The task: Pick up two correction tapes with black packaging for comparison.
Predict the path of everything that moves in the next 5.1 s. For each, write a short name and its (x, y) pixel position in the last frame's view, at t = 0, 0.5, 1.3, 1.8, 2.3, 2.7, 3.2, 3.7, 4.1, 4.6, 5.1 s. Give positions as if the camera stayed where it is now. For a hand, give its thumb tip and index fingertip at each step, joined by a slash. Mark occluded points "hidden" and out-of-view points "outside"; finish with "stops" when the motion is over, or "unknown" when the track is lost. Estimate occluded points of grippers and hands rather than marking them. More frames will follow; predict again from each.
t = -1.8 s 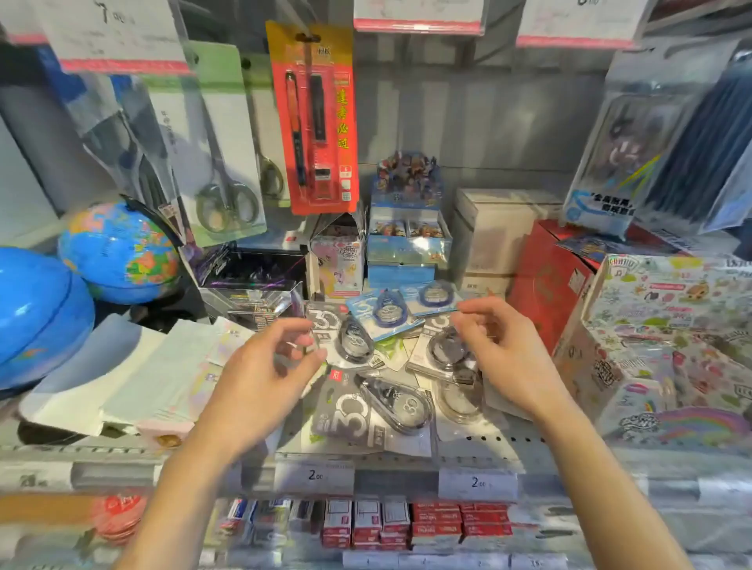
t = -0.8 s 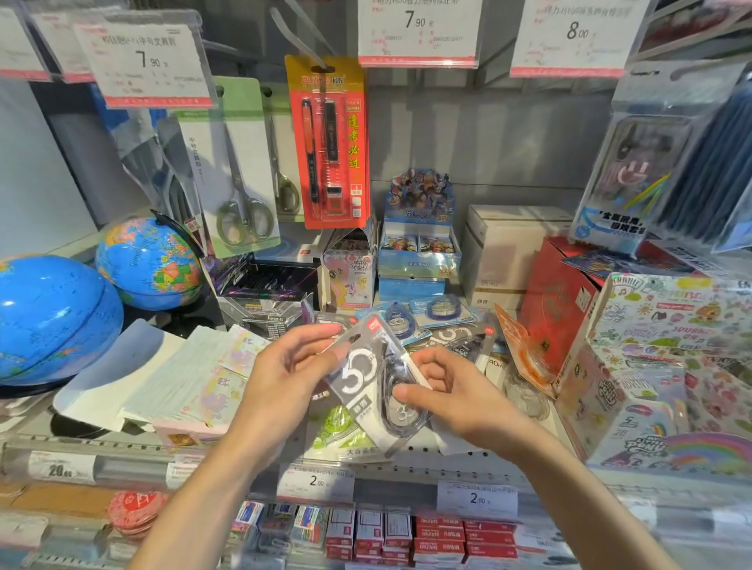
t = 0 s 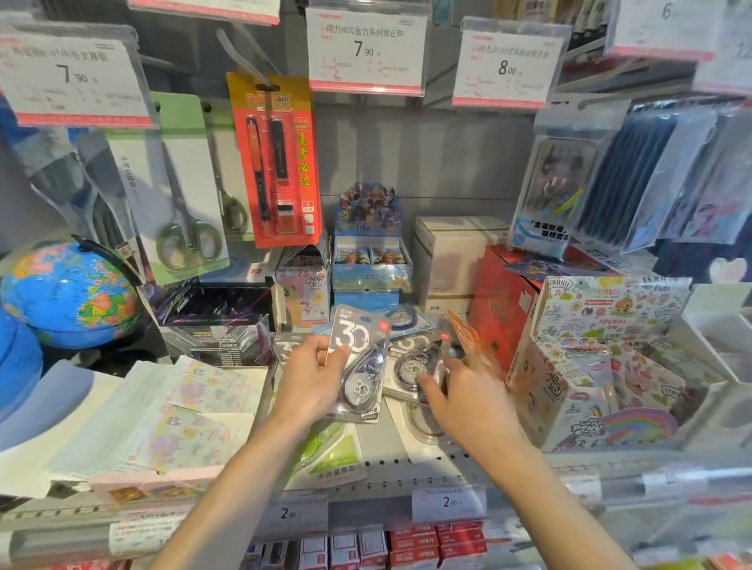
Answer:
black correction tape pack: (356, 363) (376, 369) (357, 359) (349, 291) (491, 223) (580, 196) (593, 142) (621, 90) (626, 93) (629, 97) (634, 100)
black correction tape pack: (414, 364) (428, 354) (421, 366) (418, 278) (738, 181) outside hidden hidden hidden hidden hidden
white 6.00 price tag: (666, 23) (666, 23) (666, 23) (666, 23) (666, 23) (666, 23) (666, 23) (666, 23) (676, 3) outside (646, 11)
left hand: (345, 342)/(341, 356) (362, 342)/(359, 350) (345, 345)/(340, 335) (341, 284)/(340, 270) (465, 216)/(463, 207) (523, 196)/(537, 199) (541, 130)/(548, 127) (555, 81)/(571, 75) (560, 86)/(578, 76) (563, 90)/(577, 73) (569, 90)/(580, 76)
right hand: (421, 368)/(444, 365) (424, 364)/(443, 347) (436, 375)/(440, 354) (452, 306)/(455, 287) (610, 235)/(612, 212) (700, 220)/(701, 187) outside (710, 156)/(704, 128) (660, 151)/(659, 124) (649, 142)/(666, 118) (623, 152)/(609, 132)

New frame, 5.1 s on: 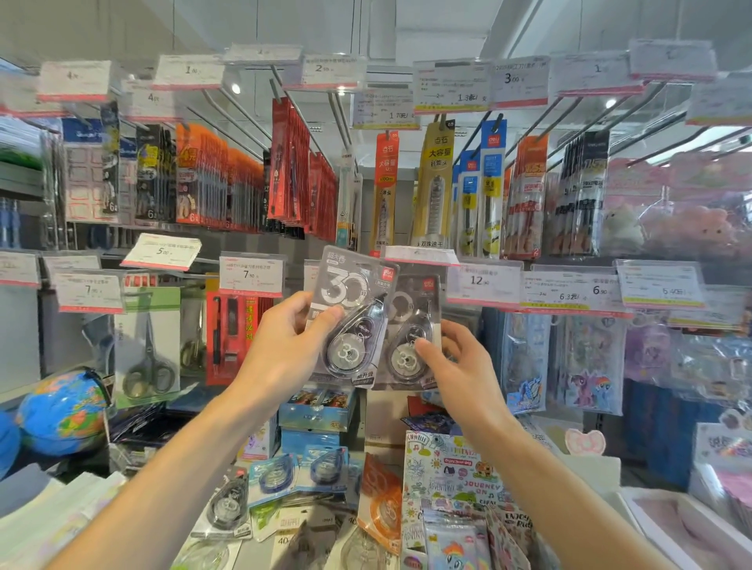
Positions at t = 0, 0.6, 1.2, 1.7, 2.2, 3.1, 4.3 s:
black correction tape pack: (351, 317) (341, 352) (348, 365) (386, 371) (441, 363) (404, 334) (404, 334)
black correction tape pack: (411, 329) (404, 330) (411, 312) (411, 312) (411, 312) hidden hidden
left hand: (337, 305)/(345, 298) (331, 339)/(336, 336) (338, 355)/(346, 348) (374, 362)/(380, 355) (365, 339)/(370, 322) (383, 261)/(386, 254) (382, 345)/(369, 311)
right hand: (420, 337)/(430, 319) (419, 334)/(428, 324) (431, 346)/(436, 342) (408, 387)/(411, 382) (457, 372)/(458, 355) (415, 339)/(420, 326) (420, 336)/(439, 310)

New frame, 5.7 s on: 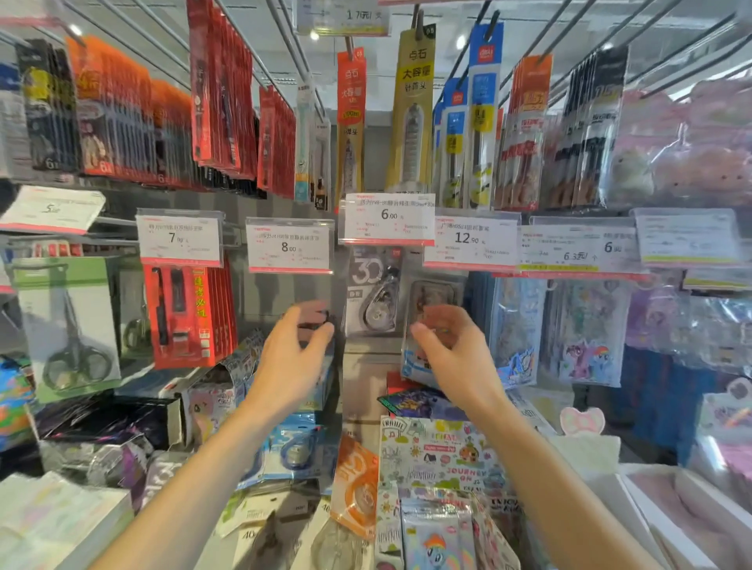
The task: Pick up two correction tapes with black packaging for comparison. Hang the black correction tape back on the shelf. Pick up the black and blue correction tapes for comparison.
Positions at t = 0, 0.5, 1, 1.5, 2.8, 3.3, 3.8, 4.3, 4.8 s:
black correction tape pack: (176, 493) (176, 493) (176, 493) (176, 493) (172, 486) (182, 455) (182, 445) (177, 445) (184, 450)
blue correction tape pack: (293, 452) (293, 452) (293, 452) (293, 452) (293, 452) (293, 452) (293, 452) (280, 448) (258, 439)
left hand: (326, 319)/(327, 302) (258, 479)/(257, 463) (127, 509)/(122, 494) (81, 487)/(86, 471) (142, 523)/(169, 467) (151, 467)/(163, 447) (166, 448)/(169, 439) (160, 448)/(164, 434) (164, 454)/(169, 442)
right hand: (417, 321)/(424, 308) (450, 446)/(445, 440) (361, 477)/(357, 470) (273, 487)/(273, 479) (203, 500)/(201, 504) (199, 476)/(222, 452) (270, 441)/(290, 421) (272, 470)/(302, 432) (246, 475)/(277, 423)

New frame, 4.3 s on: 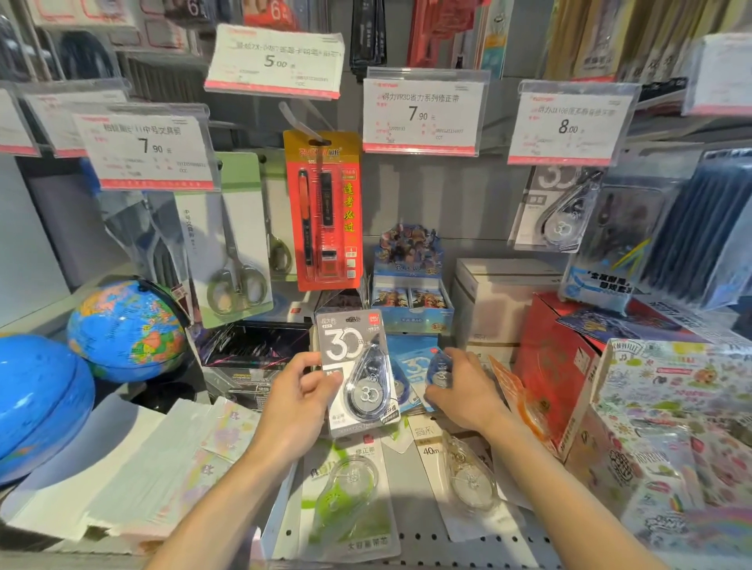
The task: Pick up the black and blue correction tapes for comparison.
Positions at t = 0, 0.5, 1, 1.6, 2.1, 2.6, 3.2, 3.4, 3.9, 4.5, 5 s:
black correction tape pack: (357, 370) (364, 374) (338, 374) (483, 336) (647, 290) (652, 221) (663, 207) (670, 209) (648, 213) (575, 205) (562, 202)
blue correction tape pack: (423, 370) (429, 363) (397, 360) (590, 322) outside outside outside outside outside (741, 276) (732, 292)
left hand: (339, 373)/(339, 359) (343, 379)/(344, 367) (321, 380)/(324, 366) (459, 340)/(462, 325) (632, 292)/(629, 277) (638, 212)/(647, 187) (644, 203)/(657, 176) (656, 201)/(659, 174) (635, 205)/(632, 194) (570, 203)/(550, 209) (548, 204)/(538, 207)
right hand: (428, 391)/(443, 356) (433, 398)/(449, 347) (405, 381)/(420, 338) (635, 354)/(611, 307) outside outside outside outside outside outside outside

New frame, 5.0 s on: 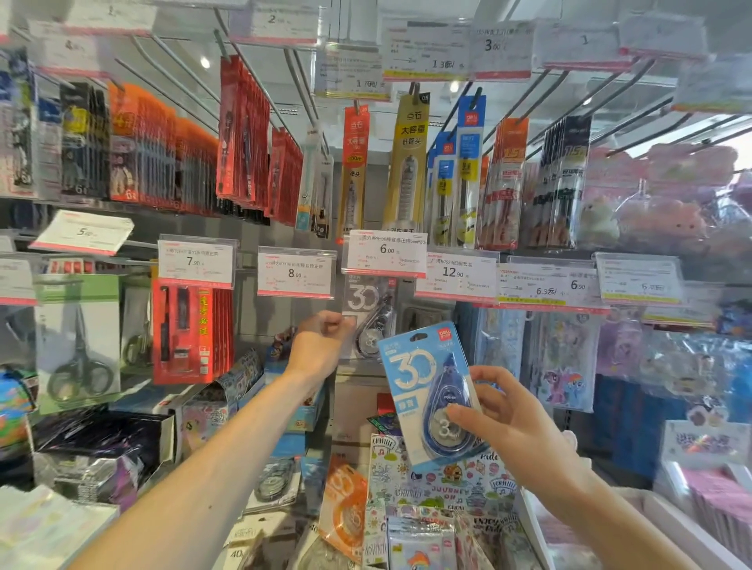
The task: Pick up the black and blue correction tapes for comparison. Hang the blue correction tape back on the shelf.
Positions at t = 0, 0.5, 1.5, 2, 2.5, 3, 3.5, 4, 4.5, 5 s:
blue correction tape pack: (434, 395) (422, 385) (397, 345) (375, 329) (376, 336) (376, 333) (371, 324) stops
left hand: (351, 319)/(348, 321) (306, 348)/(306, 341) (347, 249)/(358, 236) (346, 255)/(357, 238) (331, 284)/(334, 262) (353, 348)/(341, 305) (348, 333)/(339, 294) (316, 367)/(320, 356) (218, 524)/(216, 514) (77, 526)/(78, 511)
right hand: (449, 406)/(457, 378) (441, 398)/(449, 367) (415, 356)/(427, 329) (385, 340)/(404, 316) (389, 342)/(407, 319) (390, 346)/(414, 313) (383, 337)/(403, 311) (418, 376)/(420, 369) (416, 501)/(413, 495) (309, 554)/(305, 545)

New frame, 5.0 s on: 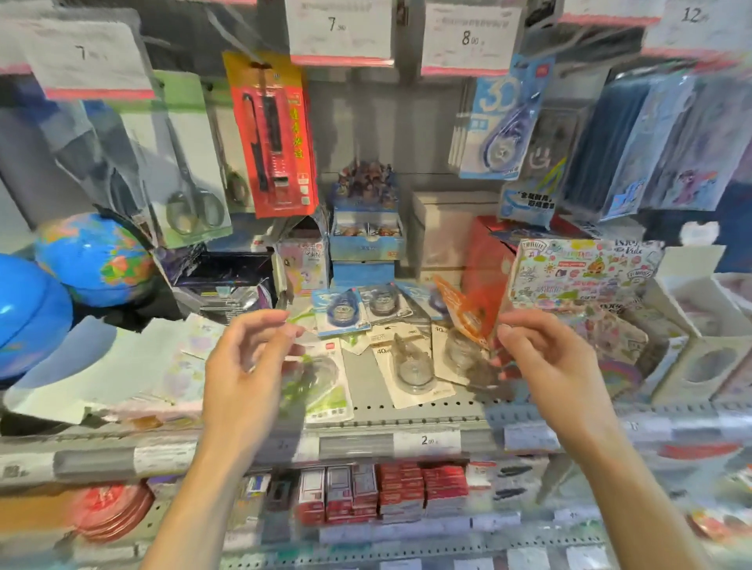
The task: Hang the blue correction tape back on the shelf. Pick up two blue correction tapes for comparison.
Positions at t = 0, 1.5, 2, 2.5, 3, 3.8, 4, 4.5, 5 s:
blue correction tape pack: (338, 310) (339, 302) (345, 282) (338, 284) (317, 284) (343, 291) (340, 288) (325, 285) (397, 256)
blue correction tape pack: (425, 301) (425, 301) (425, 301) (425, 301) (425, 301) (423, 293) (419, 274) (379, 284) (489, 243)
orange correction tape pack: (462, 311) (462, 311) (456, 306) (450, 300) (383, 325) (369, 362) stops
left hand: (289, 328)/(287, 316) (335, 308)/(331, 289) (340, 293)/(326, 262) (333, 293)/(321, 265) (311, 295)/(298, 266) (336, 301)/(326, 273) (334, 297)/(321, 269) (321, 302)/(310, 265) (386, 276)/(364, 226)
right hand: (504, 331)/(498, 325) (353, 310)/(355, 298) (425, 300)/(429, 275) (460, 316)/(447, 291) (369, 352)/(371, 328) (420, 295)/(436, 292) (415, 285)/(429, 270) (367, 314)/(396, 264) (498, 263)/(511, 217)

